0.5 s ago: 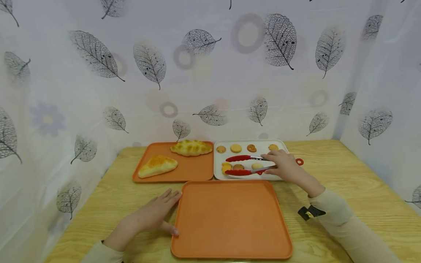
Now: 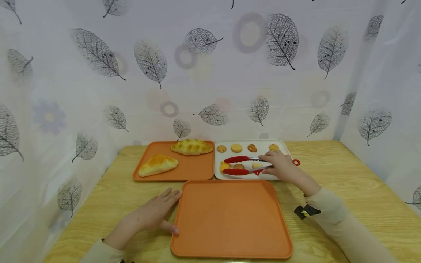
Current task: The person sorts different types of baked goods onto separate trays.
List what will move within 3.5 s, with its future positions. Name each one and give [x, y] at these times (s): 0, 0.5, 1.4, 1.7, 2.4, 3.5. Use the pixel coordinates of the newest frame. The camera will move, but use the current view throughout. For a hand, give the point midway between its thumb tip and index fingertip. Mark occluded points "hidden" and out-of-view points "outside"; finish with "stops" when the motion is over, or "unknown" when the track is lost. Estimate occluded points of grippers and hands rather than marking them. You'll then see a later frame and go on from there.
red-tipped metal tongs: [256, 165] [256, 164] [287, 146] [305, 144] [320, 154] [325, 160]
right hand: [260, 165] [259, 164] [294, 147] [313, 146] [329, 156] [334, 163]

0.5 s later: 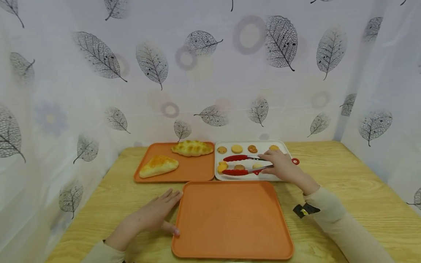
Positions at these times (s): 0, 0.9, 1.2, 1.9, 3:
red-tipped metal tongs: [256, 164] [287, 146] [305, 145] [319, 154] [325, 160]
right hand: [260, 164] [294, 147] [313, 146] [329, 156] [333, 163]

